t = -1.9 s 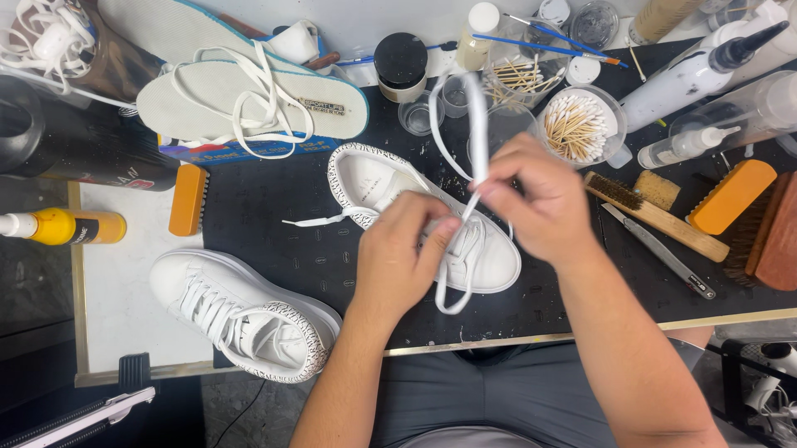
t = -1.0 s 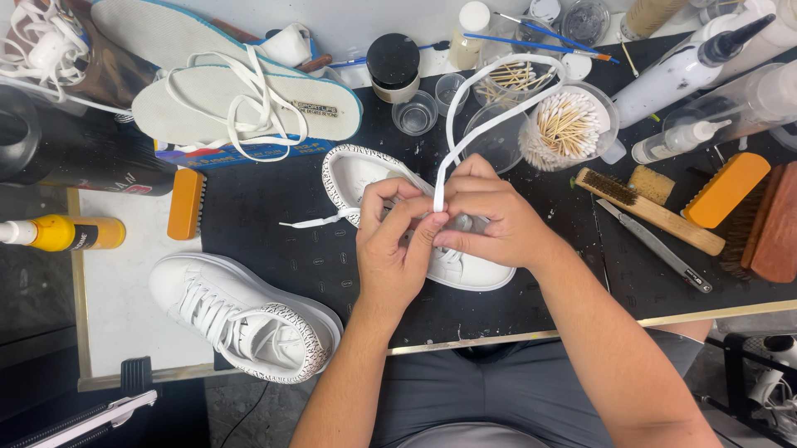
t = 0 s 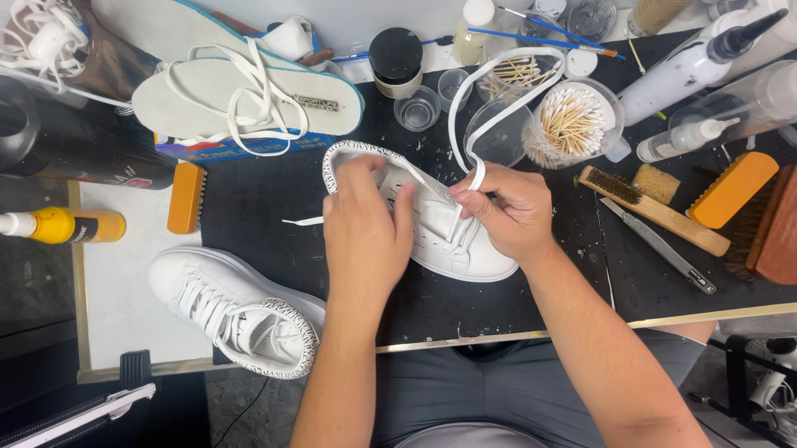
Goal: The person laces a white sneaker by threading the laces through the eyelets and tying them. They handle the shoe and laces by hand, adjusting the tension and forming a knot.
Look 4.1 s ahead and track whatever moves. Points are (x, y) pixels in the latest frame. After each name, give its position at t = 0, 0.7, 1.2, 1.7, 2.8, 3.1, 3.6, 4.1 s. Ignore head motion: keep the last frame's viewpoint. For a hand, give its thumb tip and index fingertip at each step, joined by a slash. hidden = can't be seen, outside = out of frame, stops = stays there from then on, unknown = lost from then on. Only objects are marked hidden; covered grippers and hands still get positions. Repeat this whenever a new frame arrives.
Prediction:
white flat shoelace: (477, 164) (501, 162) (502, 161) (517, 154) (616, 259) (579, 355) (487, 262) (464, 249)
left hand: (412, 189)/(386, 162) (434, 177)/(422, 141) (430, 179)/(427, 146) (436, 192)/(415, 150) (587, 372)/(587, 370) (508, 404)/(513, 397) (500, 271)/(485, 237) (448, 249)/(439, 224)
right hand: (460, 196)/(457, 191) (482, 183)/(479, 181) (485, 178)/(481, 177) (505, 195)/(504, 160) (727, 212)/(573, 187) (696, 175)/(651, 181) (478, 300)/(465, 285) (478, 296)/(484, 280)

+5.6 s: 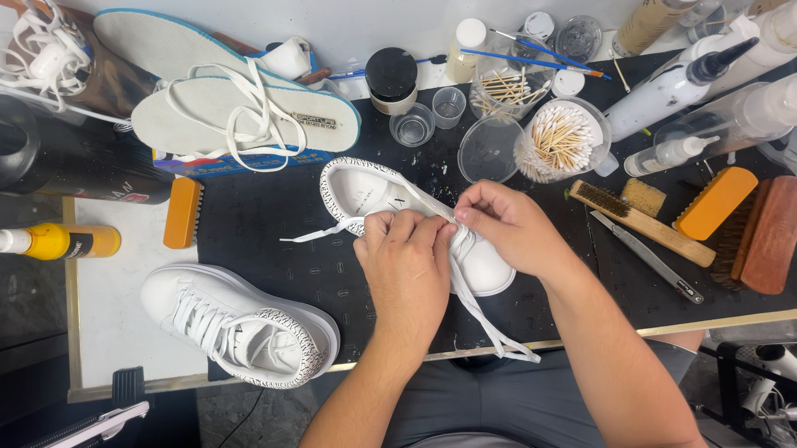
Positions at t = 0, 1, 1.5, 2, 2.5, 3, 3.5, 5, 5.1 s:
white flat shoelace: (463, 280) (459, 248) (492, 231) (526, 212) (563, 192) (560, 186) (552, 179) (533, 252) (527, 262)
left hand: (450, 229)/(443, 223) (446, 234)/(446, 226) (444, 235)/(444, 227) (452, 234)/(450, 225) (460, 233)/(449, 229) (450, 230)/(444, 224) (452, 233)/(443, 230) (397, 196)/(383, 182) (399, 196)/(387, 182)
right hand: (463, 211)/(461, 210) (481, 234)/(482, 215) unknown

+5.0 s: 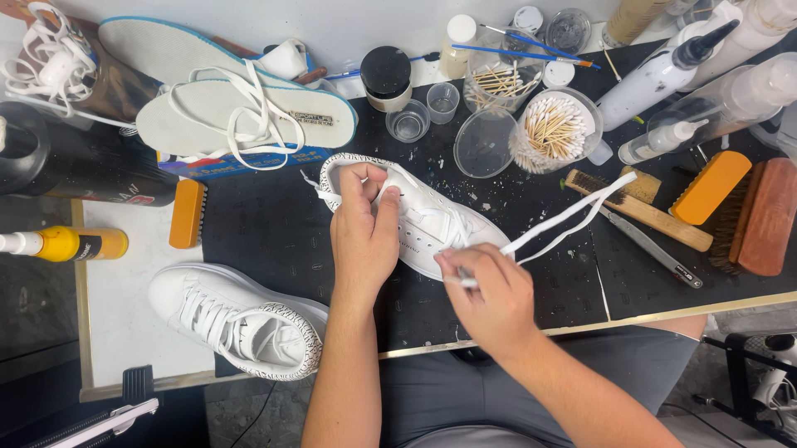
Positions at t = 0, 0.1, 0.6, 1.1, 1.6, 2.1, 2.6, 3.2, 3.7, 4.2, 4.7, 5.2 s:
white flat shoelace: (523, 240) (517, 250) (515, 257) (514, 270) (459, 310) (430, 256) (430, 258) (436, 238) (497, 244) (444, 260) (492, 232) (448, 252)
left hand: (390, 190)/(377, 176) (392, 190)/(381, 177) (404, 247)/(398, 242) (446, 318)/(446, 311) (417, 276)/(416, 268) (415, 268)/(412, 246) (420, 266)/(409, 258) (420, 271)/(410, 262) (418, 267)/(411, 263) (393, 274)/(405, 259) (397, 277)/(405, 264) (402, 273)/(407, 261)
right hand: (439, 261)/(452, 260) (428, 281)/(439, 276) (425, 312)/(435, 296) (437, 321)/(442, 273) (485, 275)/(485, 241) (446, 271)/(437, 252) (433, 266)/(422, 254) (466, 217)/(465, 210) unknown

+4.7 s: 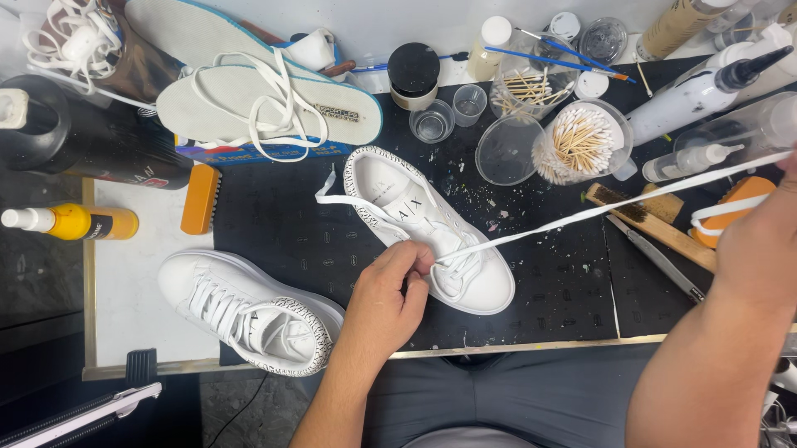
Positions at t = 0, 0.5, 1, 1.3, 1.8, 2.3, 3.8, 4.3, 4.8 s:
white flat shoelace: (517, 236) (471, 254) (503, 233) (467, 239) (460, 242) (462, 239) (470, 226) stops
left hand: (416, 276)/(425, 263) (422, 272)/(427, 260) (426, 269)/(432, 257) (446, 274)/(445, 258) (429, 270)/(422, 258) (457, 175)/(411, 133) (429, 214)/(411, 187) (426, 267)/(417, 241) (439, 268)/(434, 256)
right hand: (774, 163)/(764, 148) (494, 258)/(489, 243) (596, 201)/(602, 189) (488, 252)/(481, 208) (480, 216)/(483, 216) (483, 215)/(485, 212) (490, 254)/(491, 235) (477, 263)/(472, 246) (504, 268)/(494, 234)

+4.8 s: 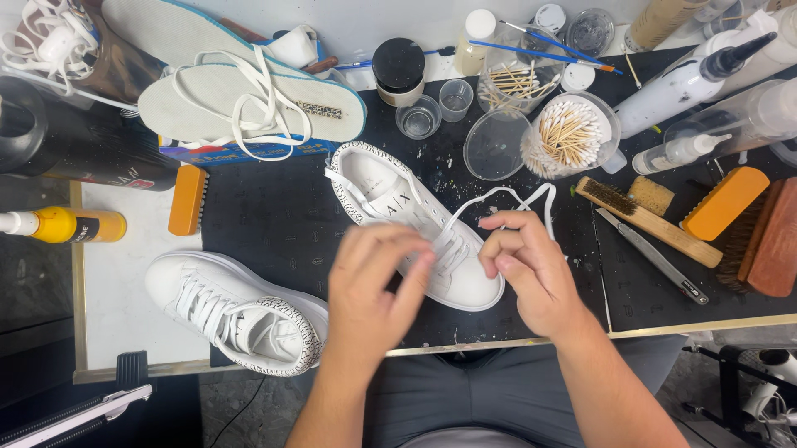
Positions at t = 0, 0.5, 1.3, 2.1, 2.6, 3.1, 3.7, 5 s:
white flat shoelace: (464, 212) (487, 231) (419, 268) (434, 272) (449, 257) (450, 254) (451, 252) (540, 230)
left hand: (429, 259)/(424, 246) (470, 305)/(459, 290) (26, 407)/(69, 389) (393, 246)/(392, 234) (431, 234)/(426, 232) (427, 238)/(424, 234) (428, 237)/(426, 236) (420, 232)/(423, 222)
right hand: (496, 258)/(486, 224) (467, 315)/(449, 239) (539, 197)/(540, 192) (462, 254)/(452, 237) (465, 223)/(458, 201) (461, 221)/(457, 202) (459, 224)/(456, 205) (761, 203)/(792, 191)

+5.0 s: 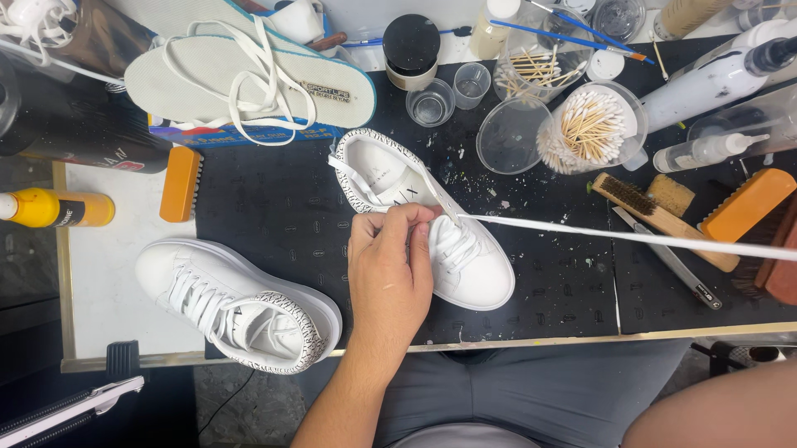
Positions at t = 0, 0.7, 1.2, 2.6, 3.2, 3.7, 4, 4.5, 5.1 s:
white flat shoelace: (548, 227) (519, 195) (501, 190) (462, 229) (460, 262) (440, 252) (439, 248) (452, 232) (473, 240)
left hand: (427, 225)/(431, 215) (421, 229)/(429, 217) (426, 223)/(423, 209) (444, 223)/(438, 220) (435, 262)/(426, 264) (408, 247)/(409, 256) (405, 256)/(405, 258) (438, 229)/(439, 219) (440, 243)/(435, 227)
right hand: (782, 209)/outside (629, 158)/(624, 167) (530, 197)/(551, 160) (466, 214)/(469, 204) (406, 328)/(413, 294) (477, 302)/(478, 286) (469, 234)/(466, 214) (460, 230)/(468, 215) (454, 226)/(458, 224)

